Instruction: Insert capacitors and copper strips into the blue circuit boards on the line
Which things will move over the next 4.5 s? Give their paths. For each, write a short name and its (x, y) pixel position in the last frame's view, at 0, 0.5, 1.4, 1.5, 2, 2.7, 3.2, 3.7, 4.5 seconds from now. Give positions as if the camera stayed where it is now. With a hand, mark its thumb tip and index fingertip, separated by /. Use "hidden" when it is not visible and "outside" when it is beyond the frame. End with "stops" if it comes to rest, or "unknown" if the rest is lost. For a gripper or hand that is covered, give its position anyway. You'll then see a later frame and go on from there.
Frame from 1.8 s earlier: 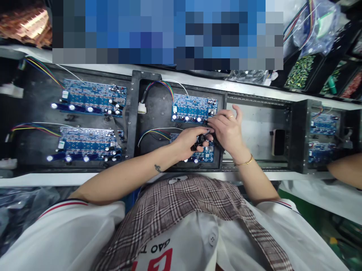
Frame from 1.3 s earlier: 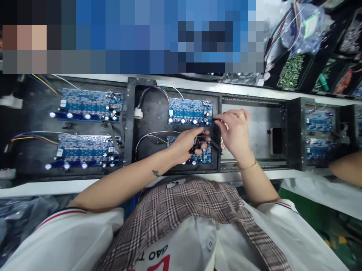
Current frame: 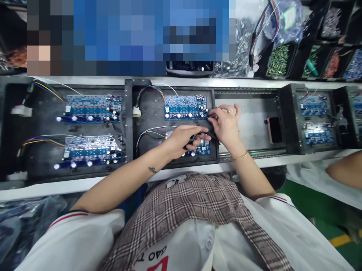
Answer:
handful of black capacitors: (193, 139) (190, 143) (187, 144) (188, 145) (199, 174) (192, 173) (195, 176) (196, 175) (204, 172)
left hand: (202, 130)/(209, 132) (197, 135)/(202, 133) (196, 131)/(196, 135) (197, 133)/(197, 138) (205, 166)/(213, 169) (200, 160)/(203, 166) (204, 167)/(211, 169) (205, 161)/(205, 171) (206, 170)/(214, 169)
right hand: (211, 117)/(209, 116) (211, 116)/(209, 116) (208, 117)/(206, 120) (207, 126)/(203, 123) (208, 146)/(203, 143) (204, 162)/(200, 152) (208, 156)/(204, 153) (217, 169)/(207, 162) (214, 150)/(208, 147)

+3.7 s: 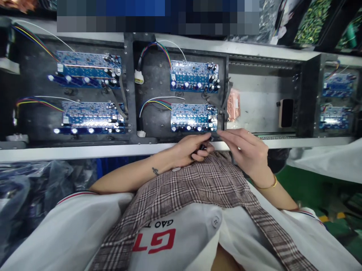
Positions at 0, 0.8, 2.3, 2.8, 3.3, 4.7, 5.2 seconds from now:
handful of black capacitors: (201, 148) (209, 146) hidden hidden hidden hidden hidden
left hand: (211, 136)/(211, 145) (212, 144)/(221, 143) outside unknown
right hand: (224, 142)/(215, 133) (221, 125)/(215, 122) (228, 133)/(227, 127) (226, 134)/(224, 129) (220, 133)/(218, 130) (220, 63)/(215, 68) (219, 62)/(216, 69)

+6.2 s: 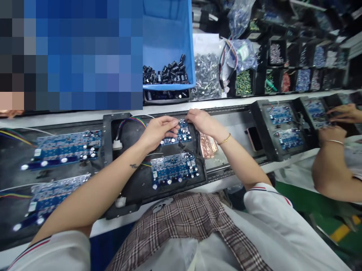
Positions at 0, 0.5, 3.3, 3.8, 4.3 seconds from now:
left hand: (179, 122)/(179, 123) (188, 119)/(189, 120) unknown

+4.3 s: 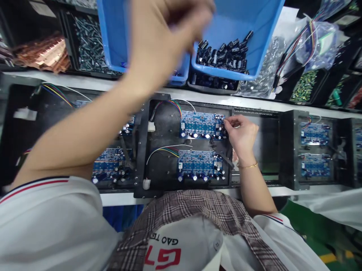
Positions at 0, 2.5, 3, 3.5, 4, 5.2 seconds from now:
bunch of copper strips: hidden hidden hidden (141, 124) (197, 153) (194, 150)
right hand: (226, 121)/(225, 122) (228, 165)/(227, 163) (229, 163)/(227, 164) (229, 163)/(227, 164) (228, 162)/(227, 164) (214, 170)/(211, 154)

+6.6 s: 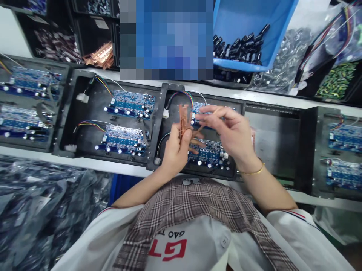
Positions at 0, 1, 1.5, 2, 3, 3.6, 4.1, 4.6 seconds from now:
black tray with two blue circuit boards: (199, 134) (199, 134) (199, 134) (199, 134) (199, 134) (134, 140) (102, 123) (96, 122)
black tray with two blue circuit boards: (341, 154) (341, 154) (341, 154) (341, 154) (341, 154) (341, 154) (341, 154) (312, 155)
bunch of copper strips: (184, 124) (182, 134) (181, 137) (189, 146) (158, 128) (57, 122) (26, 109) hidden
right hand: (214, 115)/(206, 118) (197, 136)/(197, 135) (201, 150)/(196, 150) (208, 158)/(201, 151) (238, 152)/(247, 136) (176, 166)/(190, 131) (138, 145)/(151, 118) (272, 158)/(272, 154)

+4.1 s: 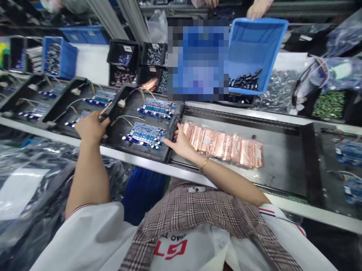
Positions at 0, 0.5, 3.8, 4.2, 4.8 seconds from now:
black tray with two blue circuit boards: (343, 169) (322, 161) (227, 145) stops
bunch of copper strips: (104, 111) hidden hidden (80, 32) (227, 132)
right hand: (164, 140)/(175, 123) (279, 162)/(280, 160) unknown

